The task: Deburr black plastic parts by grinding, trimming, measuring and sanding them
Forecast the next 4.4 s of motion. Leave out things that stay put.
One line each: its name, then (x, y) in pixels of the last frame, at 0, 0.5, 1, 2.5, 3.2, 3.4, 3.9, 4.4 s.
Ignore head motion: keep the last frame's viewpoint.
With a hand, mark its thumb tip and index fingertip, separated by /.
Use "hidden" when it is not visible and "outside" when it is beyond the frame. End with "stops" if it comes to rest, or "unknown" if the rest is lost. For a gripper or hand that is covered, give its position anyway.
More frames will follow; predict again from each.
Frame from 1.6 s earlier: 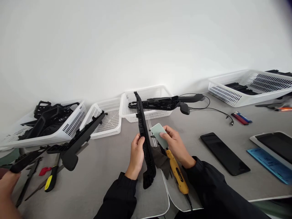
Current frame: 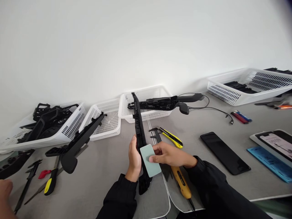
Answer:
long black plastic trim part: hidden hidden (138, 140) (153, 122) (144, 116) (144, 117) (146, 117) (147, 116)
green and white sanding block: (151, 161) (154, 164) (158, 170) (159, 139) (161, 131) (158, 137) (158, 143) (159, 144)
right hand: (148, 162)/(150, 163) (151, 165)/(155, 166) (153, 172)/(158, 173) (157, 136)/(157, 138) (158, 134)/(154, 121) (153, 137)/(154, 126) (152, 137)/(155, 132) (152, 138)/(156, 134)

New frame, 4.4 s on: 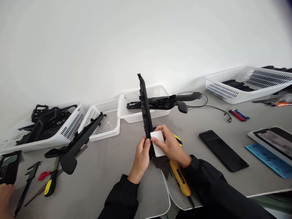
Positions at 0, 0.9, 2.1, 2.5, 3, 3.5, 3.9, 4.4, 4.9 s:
long black plastic trim part: (146, 116) (145, 117) (139, 118) (139, 118) (137, 117) (137, 117) (140, 118) stops
green and white sanding block: (158, 143) (159, 142) (157, 153) (156, 158) (156, 155) (157, 149) (158, 150) (161, 144) (160, 156)
left hand: (150, 137)/(152, 144) (149, 136)/(153, 139) (145, 134)/(146, 135) (144, 134)/(143, 132) (143, 135)/(140, 130) (144, 136)/(140, 130) (145, 135)/(143, 130) (145, 135)/(144, 130) (144, 135)/(144, 134)
right hand: (152, 137)/(156, 133) (153, 135)/(156, 132) (146, 150)/(153, 142) (145, 153)/(152, 145) (145, 153)/(151, 144) (147, 144)/(155, 140) (149, 141)/(156, 137) (154, 134)/(160, 133) (148, 148)/(156, 142)

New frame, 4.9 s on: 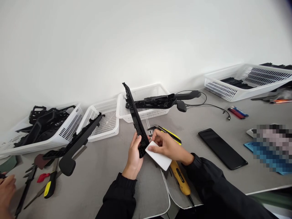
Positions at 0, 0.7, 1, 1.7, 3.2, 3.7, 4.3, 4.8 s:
long black plastic trim part: (136, 119) (139, 119) (139, 120) (148, 118) (140, 119) (149, 118) stops
green and white sanding block: (158, 156) (159, 152) (161, 153) (160, 144) (160, 132) (162, 135) (158, 137) (159, 136)
left hand: (143, 134)/(143, 134) (143, 135)/(143, 132) (144, 135)/(145, 131) (150, 138)/(152, 132) (143, 134)/(147, 133) (150, 137)/(153, 134) (150, 138)/(153, 133) (151, 139)/(154, 135)
right hand: (146, 148)/(154, 142) (149, 142)/(156, 138) (150, 142)/(158, 138) (153, 136)/(157, 133) (158, 130)/(158, 125) (162, 127)/(164, 131) (155, 132)/(155, 127) (156, 131)/(156, 126)

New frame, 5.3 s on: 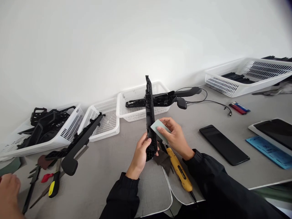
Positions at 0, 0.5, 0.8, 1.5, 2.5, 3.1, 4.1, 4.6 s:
long black plastic trim part: (150, 117) (143, 118) (141, 118) (140, 117) (140, 116) (136, 122) (138, 129) (142, 132)
green and white sanding block: (161, 131) (160, 136) (158, 138) (155, 144) (158, 136) (164, 127) (169, 129) (169, 129)
yellow rotary grinder: (180, 170) (180, 170) (180, 170) (180, 170) (180, 170) (180, 170) (177, 171) (192, 158)
left hand: (153, 137)/(156, 135) (147, 134)/(150, 132) (146, 134)/(148, 133) (145, 134)/(145, 132) (144, 132)/(147, 132) (143, 133)/(143, 128) (143, 135)/(141, 137) (143, 136)/(143, 133)
right hand: (158, 126)/(159, 123) (154, 135)/(154, 132) (153, 139)/(152, 135) (149, 142)/(150, 139) (154, 132)/(153, 131) (169, 123)/(167, 118) (174, 168)/(170, 154) (195, 157)/(185, 145)

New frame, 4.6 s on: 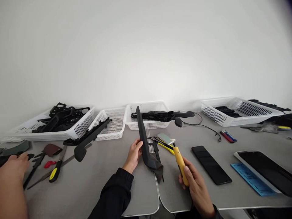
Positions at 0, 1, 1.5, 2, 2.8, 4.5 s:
long black plastic trim part: (143, 137) (127, 145) (165, 174) (154, 149) (141, 120) (134, 134)
left hand: (144, 141)/(144, 139) (147, 142)/(149, 139) (156, 156)/(165, 154) unknown
right hand: (184, 166)/(178, 157) (184, 169)/(178, 154) (184, 169)/(180, 155) (185, 172)/(179, 156) (182, 173)/(174, 157) unknown

